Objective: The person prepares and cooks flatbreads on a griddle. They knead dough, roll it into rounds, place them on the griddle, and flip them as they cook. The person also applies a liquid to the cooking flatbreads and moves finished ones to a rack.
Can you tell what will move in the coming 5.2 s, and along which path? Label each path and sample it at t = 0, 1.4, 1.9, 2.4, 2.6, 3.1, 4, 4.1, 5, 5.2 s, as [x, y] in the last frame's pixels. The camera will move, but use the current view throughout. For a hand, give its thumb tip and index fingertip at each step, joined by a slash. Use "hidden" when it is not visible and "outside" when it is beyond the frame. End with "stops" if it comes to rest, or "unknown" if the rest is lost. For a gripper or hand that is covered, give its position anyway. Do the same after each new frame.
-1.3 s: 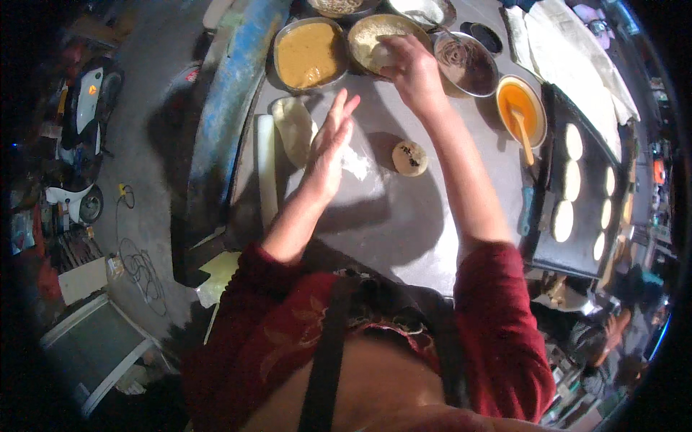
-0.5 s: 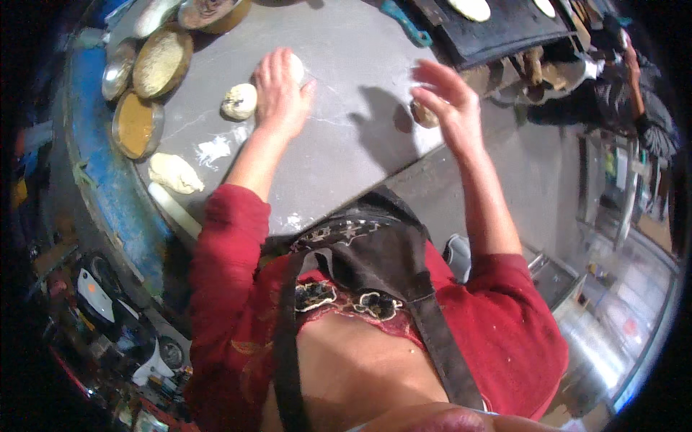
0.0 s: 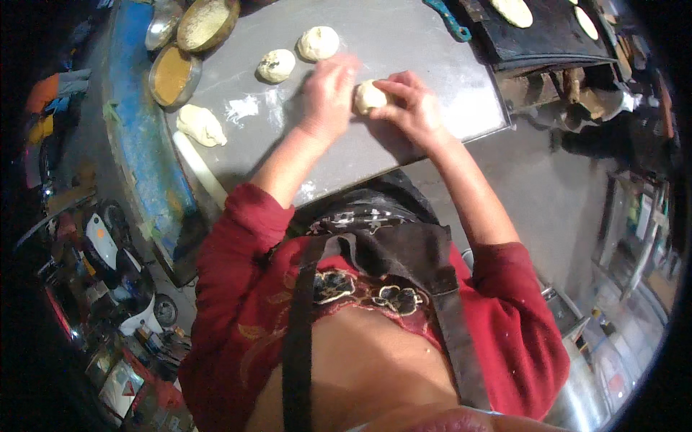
dough round with black sesame seeds: [370, 97] [205, 110] [213, 94] [208, 22] [208, 14] outside [241, 59] [249, 63] [339, 69] [355, 72]
small scrap of dough: hidden hidden [344, 54] [351, 61] [351, 61] [351, 61] [345, 56] [346, 57] [309, 61] hidden
left hand: [347, 68]/[353, 63] [199, 113]/[202, 109] [205, 92]/[216, 81] [198, 19]/[204, 12] [199, 12]/[205, 9] [196, 0]/outside [196, 60]/[226, 40] [208, 66]/[241, 47] [330, 74]/[341, 57] [340, 84]/[353, 57]
right hand: [373, 106]/[377, 73] [224, 132]/[228, 124] [336, 38]/[343, 31] outside outside outside [364, 49]/[350, 36] [356, 64]/[342, 46] [329, 112]/[325, 49] [327, 98]/[326, 57]

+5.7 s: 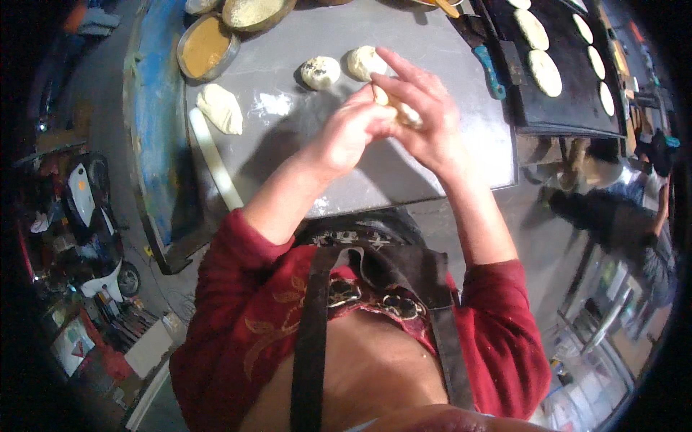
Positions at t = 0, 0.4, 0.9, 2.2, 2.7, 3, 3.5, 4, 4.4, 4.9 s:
dough round with black sesame seeds: [398, 108] [407, 102] [412, 104] [315, 144] [234, 143] [318, 53] outside [439, 57] [440, 80] [433, 70]
left hand: [391, 108]/[409, 84] [378, 92]/[410, 78] [385, 106]/[404, 96] [306, 117]/[330, 120] [220, 118]/[247, 121] [304, 45]/[297, 28] [302, 50]/[300, 34] [435, 68]/[449, 28] [446, 102]/[444, 60] [296, 157]/[287, 134]
right hand: [374, 124]/[377, 73] [366, 110]/[374, 63] [382, 102]/[370, 64] [310, 101]/[307, 98] [245, 120]/[245, 102] [320, 55]/[317, 42] outside [458, 58]/[426, 51] [499, 99]/[486, 88] [409, 7]/outside

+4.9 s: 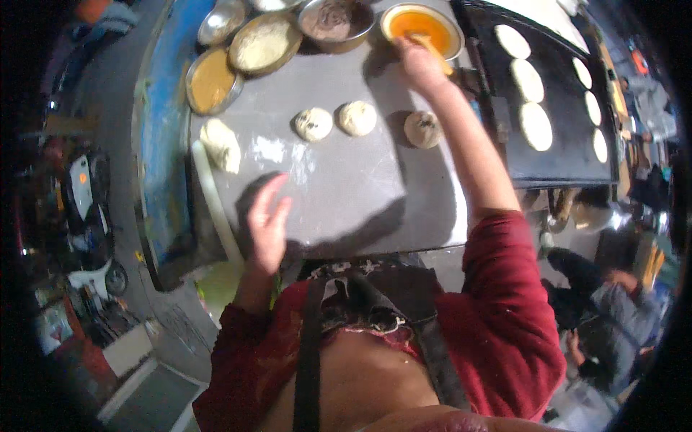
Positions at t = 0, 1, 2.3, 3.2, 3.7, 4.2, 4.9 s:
white rolling pin: [216, 203] [284, 178] [361, 233] [371, 159] [373, 205] [360, 226] [364, 218]
dough round with pale topping: [357, 118] [370, 186] stops
left hand: [285, 201]/[279, 178] [291, 234]/[273, 194] [334, 234]/[344, 217] [354, 122]/[333, 85] [357, 202]/[367, 170] [327, 235]/[333, 209] [335, 239]/[342, 219]
right hand: [407, 57]/[398, 34] [335, 178]/[348, 138] [407, 213]/[409, 201] [401, 133]/[424, 97] [419, 228]/[418, 205] [401, 239]/[395, 218] [414, 216]/[412, 201]

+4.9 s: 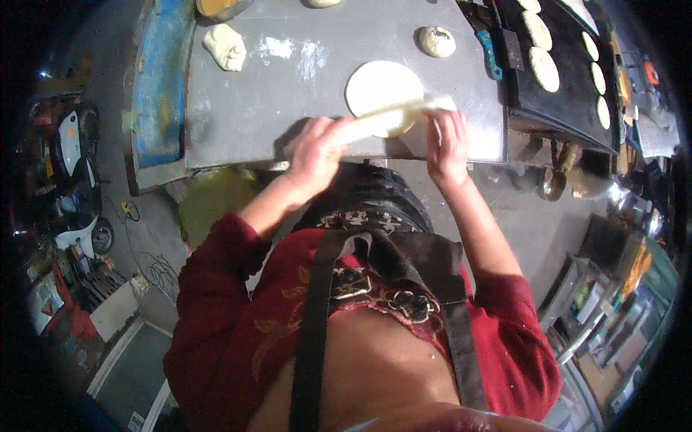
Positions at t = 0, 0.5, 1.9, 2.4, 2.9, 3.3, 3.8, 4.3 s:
white rolling pin: [373, 121] [292, 93] [295, 95] [294, 80] [363, 72] [356, 114] [358, 159] [368, 91]
dough round with black sesame seeds: [322, 2] [322, 2] [385, 70] [374, 87] [374, 90] [374, 90] [373, 98] [379, 94]
dough round with pale topping: [384, 97] [378, 104] [570, 81] stops
left hand: [338, 145]/[348, 120] [267, 131]/[260, 110] [278, 125]/[271, 104] [286, 106]/[275, 85] [342, 44]/[326, 12] [340, 122]/[334, 87] [333, 163]/[345, 149] [349, 68]/[335, 36]
right hand: [425, 124]/[424, 108] [385, 79]/[385, 80] [371, 91]/[369, 53] [342, 74]/[352, 40] [387, 53]/[405, 18] [392, 140]/[411, 102] [372, 82]/[378, 71] [398, 79]/[417, 41]

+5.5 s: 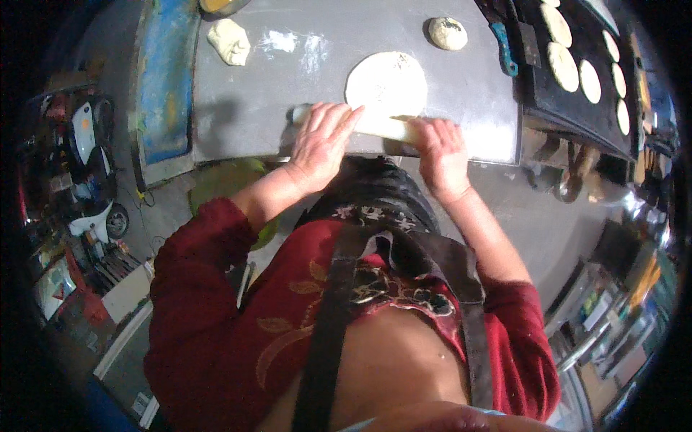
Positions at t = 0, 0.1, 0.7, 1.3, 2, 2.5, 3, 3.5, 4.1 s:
white rolling pin: [375, 125] [370, 95] [367, 103] [287, 81] [291, 82] [295, 85] [354, 74] [367, 82] [372, 159]
dough round with black sesame seeds: [386, 89] [386, 89] [386, 89] [416, 85] [583, 40] stops
dough round with black sesame seeds: [447, 33] [447, 33] [447, 33] [447, 33] [447, 33] [447, 33] [447, 33] [447, 33] [385, 90]
left hand: [343, 141]/[355, 111] [334, 112]/[342, 89] [345, 135]/[349, 104] [272, 122]/[264, 96] [277, 122]/[269, 98] [281, 115]/[276, 92] [332, 97]/[334, 73] [355, 59]/[338, 25] [352, 165]/[360, 147]
right hand: [419, 145]/[414, 118] [394, 91]/[393, 56] [429, 94]/[427, 76] [431, 51]/[432, 50] [463, 28]/[467, 23] [391, 62]/[395, 31] [420, 78]/[446, 35] [405, 71]/[421, 31] [381, 76]/[386, 59]

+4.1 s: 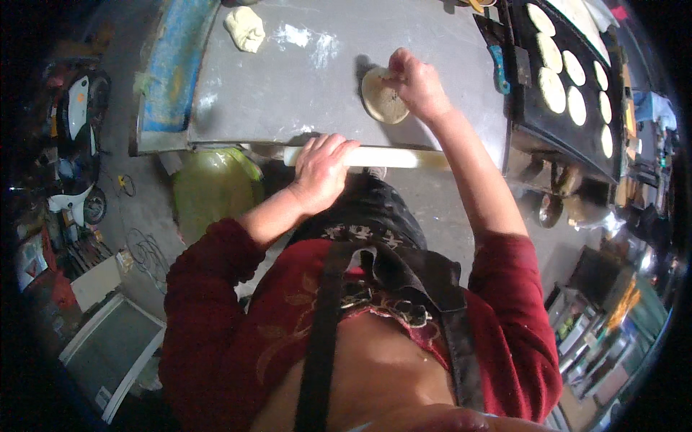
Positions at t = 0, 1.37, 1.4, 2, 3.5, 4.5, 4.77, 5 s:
white rolling pin: [368, 157] [419, 68] [415, 72] [380, 50] [314, 23] stops
dough round with black sesame seeds: [385, 95] [566, 35] stops
wooden-handled oil brush: outside outside outside outside outside outside outside [551, 22]
left hand: [347, 161]/[357, 144] [430, 54]/[431, 22] [435, 52]/[435, 18] [348, 62]/[356, 46] [353, 124]/[342, 100] [348, 133]/[348, 106] stops
right hand: [384, 82]/[390, 67] [446, 116]/[450, 95] [446, 113]/[450, 93] [384, 20]/outside [555, 33]/[555, 21] outside outside [569, 43]/[563, 40]

